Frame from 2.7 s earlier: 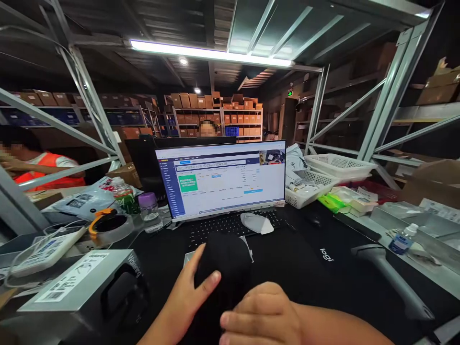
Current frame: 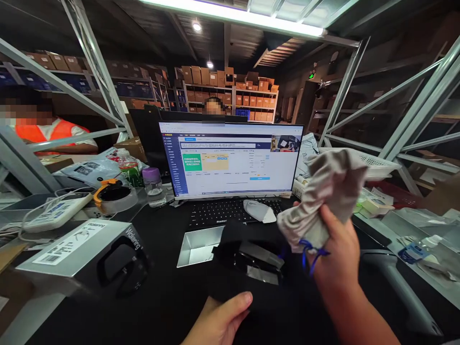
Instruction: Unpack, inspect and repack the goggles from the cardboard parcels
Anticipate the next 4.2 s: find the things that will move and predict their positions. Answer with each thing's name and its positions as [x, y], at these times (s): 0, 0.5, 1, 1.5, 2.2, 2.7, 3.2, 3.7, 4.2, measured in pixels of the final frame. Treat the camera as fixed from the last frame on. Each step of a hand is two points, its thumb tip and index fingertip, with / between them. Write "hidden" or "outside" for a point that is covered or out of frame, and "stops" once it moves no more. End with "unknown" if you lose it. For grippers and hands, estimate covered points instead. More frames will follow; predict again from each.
black zippered goggle case: [244, 266] [252, 283] [259, 298] stops
grey drawstring pouch: [323, 199] [298, 199] [286, 199] [278, 204] [270, 208] [269, 204] stops
small flat white packet: [260, 256] [265, 278] [271, 300] [280, 324] [255, 293] [235, 269] [231, 248] stops
right hand: [319, 203]/[324, 190] [303, 201]/[309, 178] [296, 207]/[300, 180] [290, 212]/[291, 182] [283, 219]/[281, 187] [281, 215]/[279, 186] [283, 214]/[279, 186] [281, 215]/[276, 187] [280, 216]/[276, 187]

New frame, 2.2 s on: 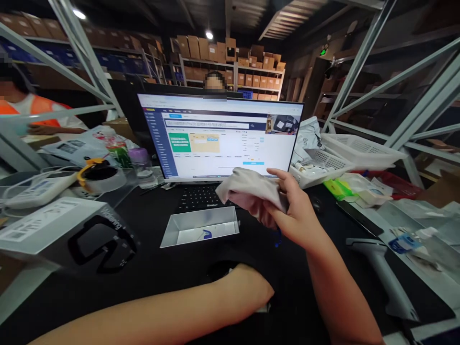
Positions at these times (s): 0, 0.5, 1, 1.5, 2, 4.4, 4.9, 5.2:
grey drawstring pouch: [253, 194] [253, 189] [253, 189] [251, 189] [251, 189] [231, 224] [216, 217] [196, 199]
small flat white packet: [236, 274] [216, 252] [217, 232] [219, 230] [219, 230] hidden hidden hidden
left hand: [265, 286]/[281, 285] [216, 230]/[216, 235] [210, 220]/[207, 221] [199, 227]/[192, 225] [204, 251]/[206, 238] [191, 293]/[200, 251] [201, 228]/[203, 208] [188, 213]/[180, 191]
right hand: [267, 206]/[266, 171] [266, 201]/[265, 170] [268, 200]/[266, 169] [266, 201]/[262, 171] [264, 202]/[262, 171] [258, 234]/[229, 198] [235, 232]/[236, 191] [237, 198]/[229, 183]

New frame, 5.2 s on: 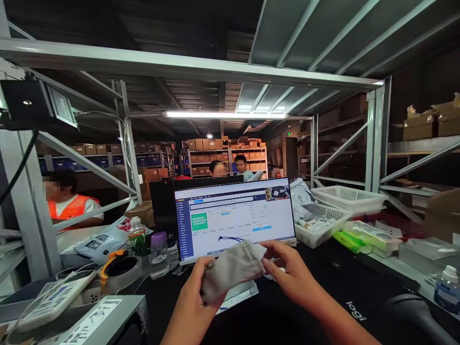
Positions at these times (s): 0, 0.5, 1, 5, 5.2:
grey drawstring pouch: [233, 268] [239, 270] [239, 275] [242, 308] [242, 308]
clear goggles with grey arms: hidden hidden hidden [225, 250] [234, 257]
translucent protective wrap: hidden hidden [253, 268] [285, 286] [285, 286]
left hand: [228, 283]/[218, 264] [235, 293]/[232, 263] [240, 291]/[233, 265] [209, 256]/[205, 260] [217, 259]/[216, 264]
right hand: [264, 261]/[255, 249] [260, 266]/[261, 267] [263, 276]/[264, 283] [279, 268]/[277, 258] [256, 262]/[247, 260]

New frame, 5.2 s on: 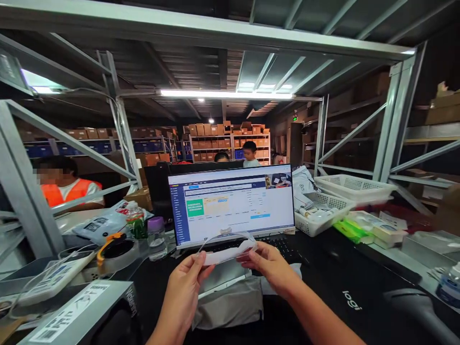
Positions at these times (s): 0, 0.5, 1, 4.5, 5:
clear goggles with grey arms: [226, 247] [225, 245] [236, 244] [212, 267] [219, 285]
left hand: [209, 249]/[207, 253] [201, 252]/[205, 249] [211, 250]/[216, 257] [217, 273]/[221, 242] [228, 291]/[239, 252]
right hand: [249, 254]/[241, 251] [252, 248]/[251, 260] [261, 239]/[260, 252] unknown

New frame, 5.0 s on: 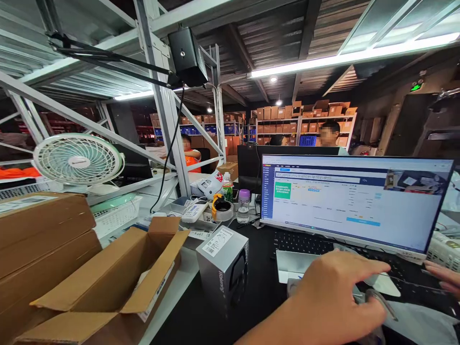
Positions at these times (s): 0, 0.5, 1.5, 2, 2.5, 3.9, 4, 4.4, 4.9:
clear goggles with grey arms: [363, 287] [365, 269] [368, 263] hidden hidden [396, 267] [403, 270] [402, 271] [369, 262]
white cleaning cloth: [381, 282] [381, 282] [381, 282] [381, 282] hidden [406, 283] [411, 287] [410, 285] outside
left hand: [382, 304]/[399, 264] [361, 281]/[372, 255] [345, 259]/[348, 243] unknown

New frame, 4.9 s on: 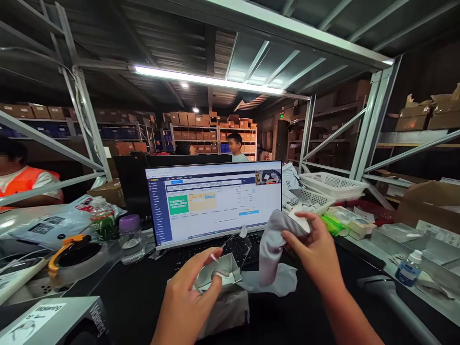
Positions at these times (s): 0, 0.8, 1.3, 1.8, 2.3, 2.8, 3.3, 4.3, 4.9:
clear goggles with grey arms: [224, 261] [226, 267] [226, 267] [232, 257] [243, 279] [230, 279] [229, 272] [247, 276] [242, 275]
white cleaning cloth: [277, 240] [247, 252] [240, 253] [265, 258] [253, 282] [243, 286] [232, 282] [248, 278] [244, 282]
left hand: [213, 271]/[221, 252] [223, 279]/[233, 257] [225, 276]/[233, 257] [217, 273]/[220, 245] [236, 289]/[238, 260] [218, 278]/[223, 249] [217, 276]/[219, 251] [237, 289]/[239, 254] [232, 288]/[235, 258]
right hand: [279, 235]/[287, 221] [250, 274]/[234, 270] [243, 287]/[225, 281] [266, 235]/[264, 231] [246, 281]/[255, 271] [258, 298]/[242, 263] [243, 285]/[235, 271] [251, 274]/[246, 257] [242, 279]/[250, 266]

